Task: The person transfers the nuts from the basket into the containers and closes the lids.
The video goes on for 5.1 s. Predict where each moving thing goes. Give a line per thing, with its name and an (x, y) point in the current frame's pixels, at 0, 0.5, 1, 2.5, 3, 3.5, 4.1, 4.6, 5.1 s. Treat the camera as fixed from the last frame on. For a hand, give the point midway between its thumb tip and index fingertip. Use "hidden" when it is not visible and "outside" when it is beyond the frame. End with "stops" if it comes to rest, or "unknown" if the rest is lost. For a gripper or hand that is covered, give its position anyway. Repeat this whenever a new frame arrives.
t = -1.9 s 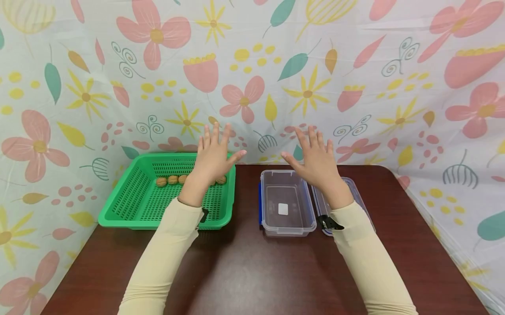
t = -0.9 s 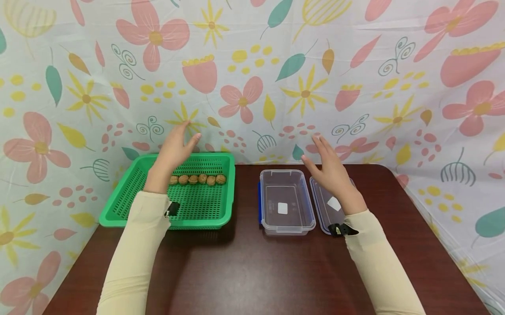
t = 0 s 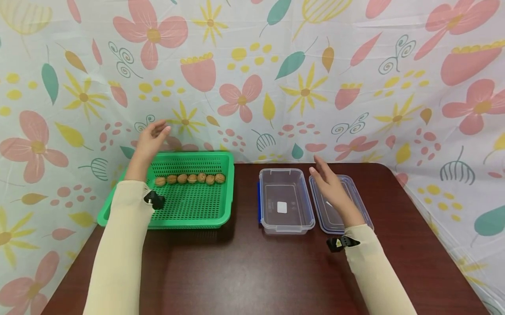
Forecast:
brown walnut: (160, 181) (160, 181) (160, 181) hidden hidden (163, 175) (166, 162) (172, 152) (182, 144)
left hand: (175, 124) (162, 134) (158, 153) unknown
right hand: (321, 162) (320, 174) (316, 182) (315, 188) stops

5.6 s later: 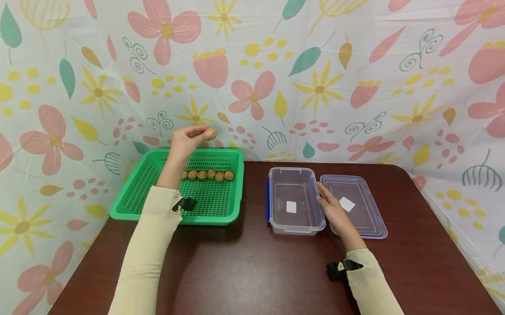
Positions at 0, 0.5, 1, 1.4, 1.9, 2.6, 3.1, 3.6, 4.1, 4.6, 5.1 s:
brown walnut: (211, 134) (237, 137) (269, 150) (289, 166) (301, 187) (311, 209) (311, 220) stops
left hand: (218, 130) (245, 134) (276, 146) (297, 164) (310, 184) (321, 205) (322, 216) (322, 218) (319, 210) (319, 195) (305, 165)

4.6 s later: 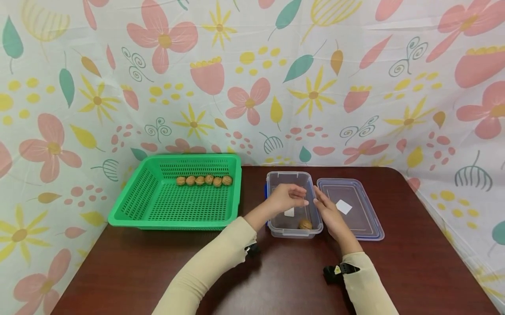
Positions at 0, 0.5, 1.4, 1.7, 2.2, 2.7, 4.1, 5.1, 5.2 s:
left hand: (316, 197) (301, 168) (247, 139) (230, 139) (205, 149) (191, 162) (188, 179) (189, 171) (189, 170)

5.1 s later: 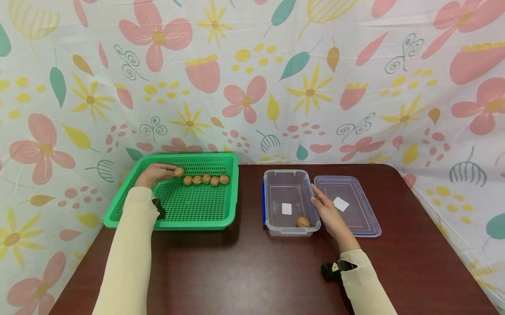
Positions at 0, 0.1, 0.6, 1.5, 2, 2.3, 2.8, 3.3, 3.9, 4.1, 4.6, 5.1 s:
brown walnut: (179, 172) (179, 171) (181, 167) (201, 155) (215, 152) (226, 153) (244, 157) (267, 164) (295, 185) (298, 189) (301, 200) (301, 205)
left hand: (186, 171) (186, 170) (188, 166) (208, 154) (222, 151) (233, 151) (251, 155) (275, 163) (302, 184) (305, 188) (309, 199) (309, 204)

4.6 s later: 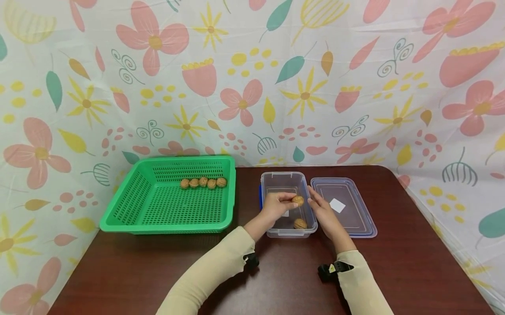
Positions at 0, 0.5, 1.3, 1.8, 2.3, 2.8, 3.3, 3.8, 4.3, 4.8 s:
brown walnut: (297, 201) (297, 207) (298, 210) stops
left hand: (305, 200) (306, 205) (308, 209) (307, 208) (306, 207) (307, 202) (306, 189) (292, 169) (266, 148) (236, 135)

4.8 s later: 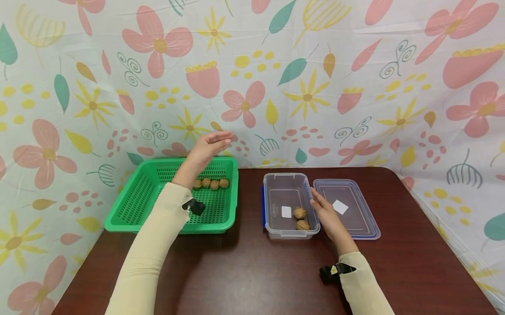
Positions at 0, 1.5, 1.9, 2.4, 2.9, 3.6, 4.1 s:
brown walnut: (187, 184) (187, 184) (187, 184) (187, 185) (187, 185) (185, 178) (196, 168)
left hand: (239, 136) (194, 172) (194, 178) (195, 182) (195, 184) (193, 176) (202, 167)

